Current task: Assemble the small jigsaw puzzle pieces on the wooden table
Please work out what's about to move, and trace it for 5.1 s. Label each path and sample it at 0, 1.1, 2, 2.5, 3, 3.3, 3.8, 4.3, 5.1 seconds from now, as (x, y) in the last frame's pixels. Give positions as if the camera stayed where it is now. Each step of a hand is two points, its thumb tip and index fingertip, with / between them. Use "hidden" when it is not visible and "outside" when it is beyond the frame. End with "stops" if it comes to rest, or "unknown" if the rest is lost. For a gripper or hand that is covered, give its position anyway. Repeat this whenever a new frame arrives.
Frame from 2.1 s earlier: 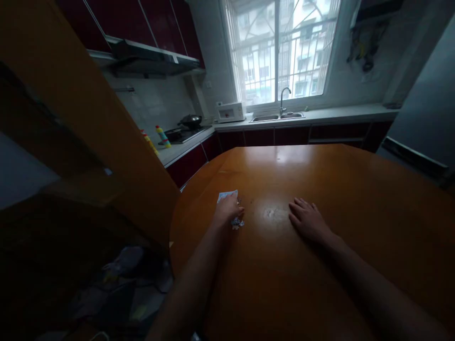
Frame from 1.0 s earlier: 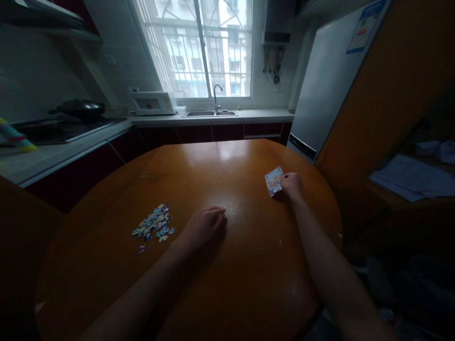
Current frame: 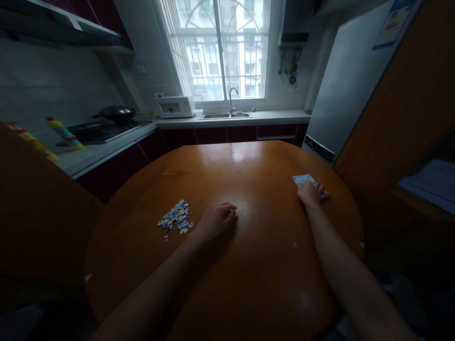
puzzle reference picture card: (307, 183) (312, 186) (312, 186) (316, 185) (306, 192) (301, 195) stops
pile of jigsaw pieces: (176, 218) (189, 213) (223, 211) (236, 209) (234, 211) (238, 209) (239, 210) (233, 211) (233, 211)
left hand: (235, 211)/(238, 211) (204, 208)/(203, 200) (204, 203)/(205, 199) (234, 196)/(235, 195) (220, 195)/(224, 196) (235, 211)/(239, 201) (238, 215)/(242, 211) (222, 204)/(226, 202) (209, 203)/(211, 204)
right hand: (302, 185)/(306, 185) (250, 196)/(251, 191) (251, 196)/(248, 195) (291, 181)/(290, 177) unknown

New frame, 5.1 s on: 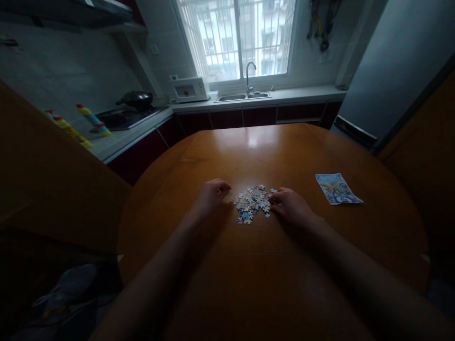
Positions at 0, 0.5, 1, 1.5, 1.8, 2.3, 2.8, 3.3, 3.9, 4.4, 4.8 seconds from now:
left hand: (229, 193)/(230, 193) (236, 201)/(238, 201) (235, 206)/(233, 204) (241, 197)/(242, 195) (236, 191)/(236, 192) (235, 194)/(238, 194) (242, 207)/(242, 207) (234, 214)/(236, 217) (242, 201)/(244, 202) (242, 197)/(245, 198) (238, 205)/(241, 204)
right hand: (273, 206)/(270, 205) (272, 205)/(269, 208) (280, 220)/(280, 222) (265, 213)/(268, 213) (271, 203)/(272, 210) (291, 195)/(289, 198) (279, 195)/(279, 198) (273, 197)/(273, 202) (270, 196)/(270, 202) stops

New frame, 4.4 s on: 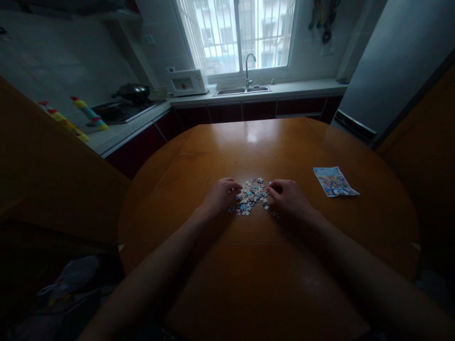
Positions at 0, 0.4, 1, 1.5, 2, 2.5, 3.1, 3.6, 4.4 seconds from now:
left hand: (240, 190)/(243, 190) (236, 198)/(239, 197) (231, 187)/(233, 189) (235, 190)/(235, 190) (246, 203)/(245, 201) (240, 197)/(240, 197) (218, 191)/(219, 189) (213, 197)/(215, 198) (241, 205)/(238, 210)
right hand: (267, 189)/(268, 195) (266, 191)/(266, 197) (262, 196)/(262, 200) (250, 202)/(250, 206) (257, 197)/(256, 199) (287, 182)/(288, 184) (281, 181)/(280, 185) (258, 206)/(255, 203) (255, 217)/(255, 218)

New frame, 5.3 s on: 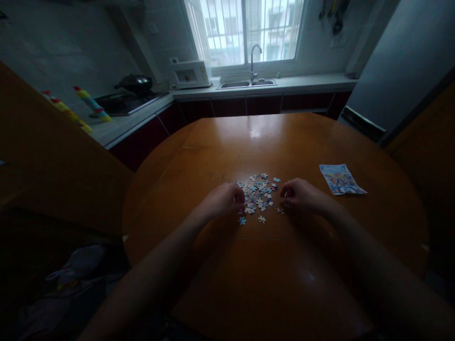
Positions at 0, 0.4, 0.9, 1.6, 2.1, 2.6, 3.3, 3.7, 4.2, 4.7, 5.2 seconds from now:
left hand: (243, 209)/(242, 210) (246, 213)/(246, 211) (241, 210)/(243, 214) (251, 192)/(255, 188) (253, 190)/(254, 188) (224, 180)/(224, 180) (248, 187)/(248, 189) (254, 208)/(253, 212) (257, 205)/(259, 204) (255, 200)/(257, 201) (258, 205)/(261, 209)
right hand: (285, 201)/(281, 201) (284, 197)/(281, 196) (271, 196)/(270, 197) (283, 200)/(282, 202) (265, 192)/(263, 190) (267, 193)/(265, 192) (301, 193)/(299, 192) (266, 204)/(265, 202) (280, 216)/(276, 218) (264, 207)/(264, 207) (272, 202)/(272, 205)

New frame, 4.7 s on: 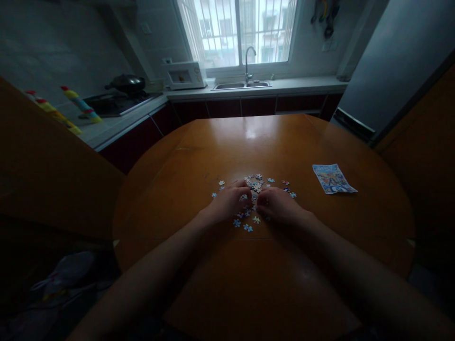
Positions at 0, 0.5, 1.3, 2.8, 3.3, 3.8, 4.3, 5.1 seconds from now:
pile of jigsaw pieces: (255, 193) (255, 193) (255, 193) (261, 200) (261, 199) (255, 199) stops
left hand: (249, 201)/(251, 202) (252, 206)/(255, 210) (250, 189)/(256, 182) (260, 200)/(263, 188) (263, 206)/(267, 193) (252, 190)/(252, 180) (250, 188)/(252, 182) (247, 185)/(251, 181)
right hand: (259, 208)/(258, 208) (266, 202)/(266, 205) (267, 183)/(264, 185) (271, 183)/(270, 183) (276, 183)/(273, 184) (262, 186)/(258, 179) (261, 185)/(259, 177) (261, 186)/(258, 186)

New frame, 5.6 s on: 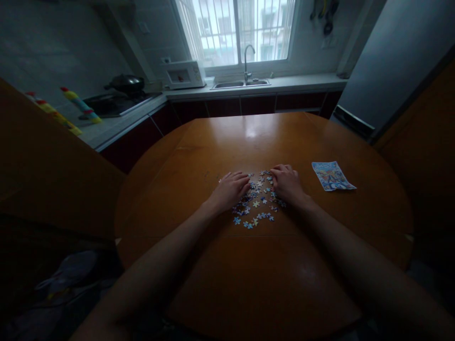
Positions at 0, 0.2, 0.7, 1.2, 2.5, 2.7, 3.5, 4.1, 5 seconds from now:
left hand: (250, 186)/(253, 184) (252, 191)/(257, 188) (252, 192)/(255, 192) (248, 186)/(253, 181) (245, 191)/(245, 192) (245, 187)/(246, 187) (240, 182)/(244, 180) (237, 180)/(241, 178) (225, 183)/(226, 184)
right hand: (272, 175)/(268, 176) (273, 176)/(268, 175) (278, 173)/(272, 172) (260, 186)/(257, 187) (271, 189)/(261, 191) (270, 189)/(261, 191) (289, 165)/(285, 165) (289, 169)/(285, 169) (288, 165)/(282, 166)

